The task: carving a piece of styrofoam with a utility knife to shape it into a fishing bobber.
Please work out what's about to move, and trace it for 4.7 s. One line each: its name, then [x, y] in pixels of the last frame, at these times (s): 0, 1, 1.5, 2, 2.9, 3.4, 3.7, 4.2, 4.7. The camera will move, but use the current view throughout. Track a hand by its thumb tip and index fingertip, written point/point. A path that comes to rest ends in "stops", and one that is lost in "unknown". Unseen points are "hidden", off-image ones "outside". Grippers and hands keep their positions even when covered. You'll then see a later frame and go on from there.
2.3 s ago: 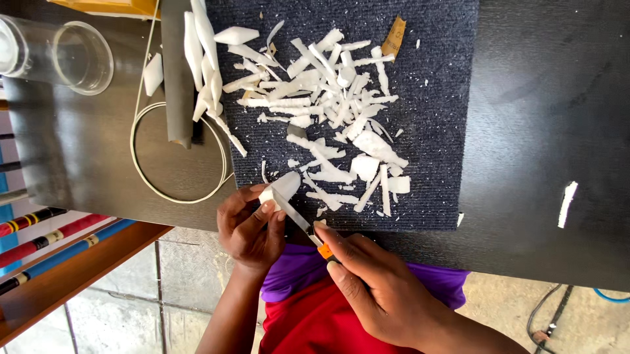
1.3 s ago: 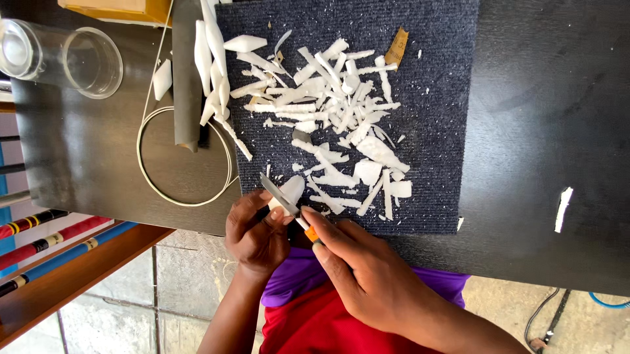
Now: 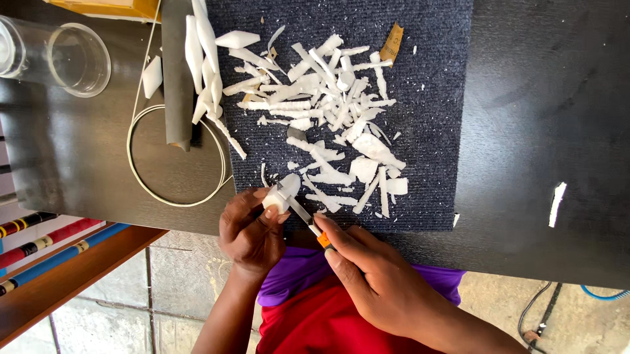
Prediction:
orange and black utility knife: [323, 239] [319, 223] [315, 212] [316, 209] [353, 225] [317, 249] [317, 249] [314, 253] [307, 233]
right hand: [330, 255]/[313, 216] [326, 236]/[311, 201] [322, 226]/[308, 191] [323, 222]/[311, 188] [364, 242]/[350, 198] [326, 266]/[308, 226] [326, 265]/[308, 224] [322, 266]/[306, 225] [313, 253]/[299, 210]

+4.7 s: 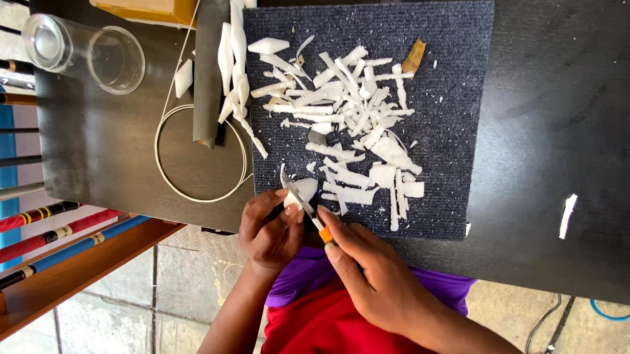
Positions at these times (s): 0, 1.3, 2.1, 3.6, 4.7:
orange and black utility knife: [326, 234] [336, 244] [328, 221] [345, 236] [338, 251]
right hand: [331, 253]/[319, 212] [340, 259]/[331, 218] [332, 235]/[324, 198] [349, 251]/[337, 213] [346, 267]/[329, 228]

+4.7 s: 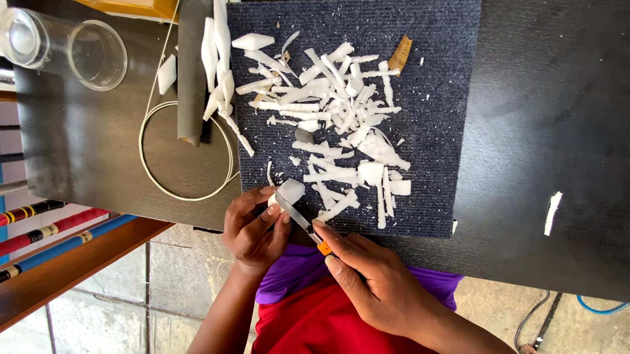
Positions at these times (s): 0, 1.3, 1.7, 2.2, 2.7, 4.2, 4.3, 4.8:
orange and black utility knife: [324, 248] [317, 239] [309, 222] [320, 233] [326, 239] [321, 218] [329, 228] [331, 228]
right hand: [332, 264]/[315, 225] [326, 254]/[310, 215] [315, 237]/[301, 200] [325, 244]/[311, 211] [331, 250]/[317, 215] [326, 230]/[313, 196] [334, 239]/[321, 204] [337, 240]/[325, 204]

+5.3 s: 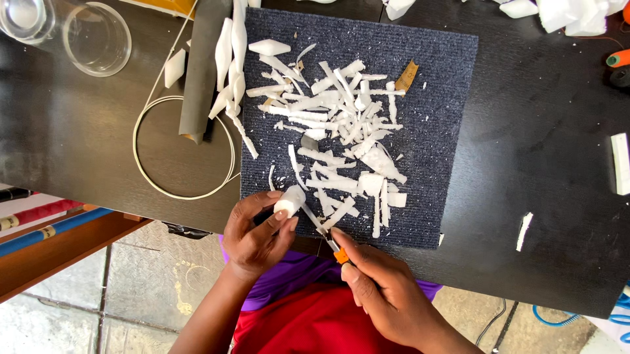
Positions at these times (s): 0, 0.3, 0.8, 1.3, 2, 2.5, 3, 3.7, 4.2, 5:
orange and black utility knife: [341, 256] [330, 257] [329, 260] [314, 234] [313, 229] [329, 249] [336, 232] [356, 235] [357, 239] [333, 252]
right hand: [348, 272]/[333, 232] [339, 273]/[322, 235] [337, 276]/[323, 235] [322, 247]/[306, 209] [320, 243]/[307, 207] [335, 260]/[320, 223] [343, 245]/[328, 207] [362, 236]/[349, 199] [355, 241]/[346, 198] [339, 259]/[325, 220]

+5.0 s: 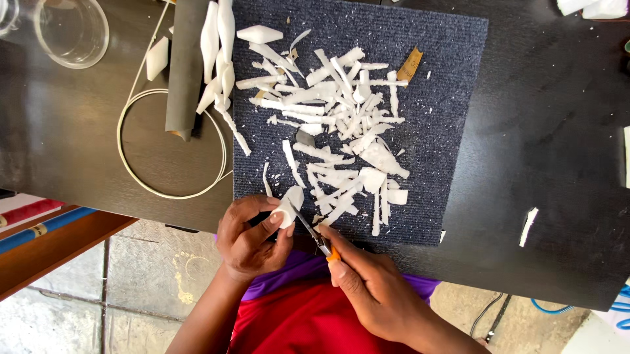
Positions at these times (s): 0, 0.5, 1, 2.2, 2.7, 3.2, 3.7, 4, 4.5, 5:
orange and black utility knife: [333, 256] [323, 244] [326, 246] [330, 239] [330, 233] [330, 230] [350, 238] [331, 258] [330, 256] [329, 249]
right hand: [338, 263]/[324, 221] [324, 254]/[317, 208] [325, 253]/[319, 206] [328, 247]/[324, 202] [329, 243]/[323, 198] [328, 237]/[323, 194] [350, 248]/[345, 199] [333, 272]/[325, 221] [327, 270]/[321, 219] [330, 259]/[321, 214]

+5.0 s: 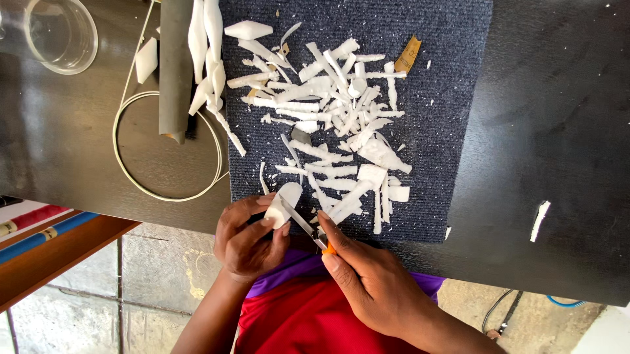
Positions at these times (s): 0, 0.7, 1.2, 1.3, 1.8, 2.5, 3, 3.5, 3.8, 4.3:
orange and black utility knife: [328, 250] [321, 248] [324, 251] [323, 251] [315, 236] [318, 234] [313, 225] [317, 220] [324, 229] [326, 222]
right hand: [329, 261]/[319, 214] [322, 260]/[313, 214] [326, 261]/[316, 215] [324, 259]/[315, 215] [314, 246]/[308, 199] [317, 246]/[313, 199] [311, 235]/[308, 189] [316, 231]/[313, 186] [322, 241]/[321, 192] [330, 231]/[327, 186]

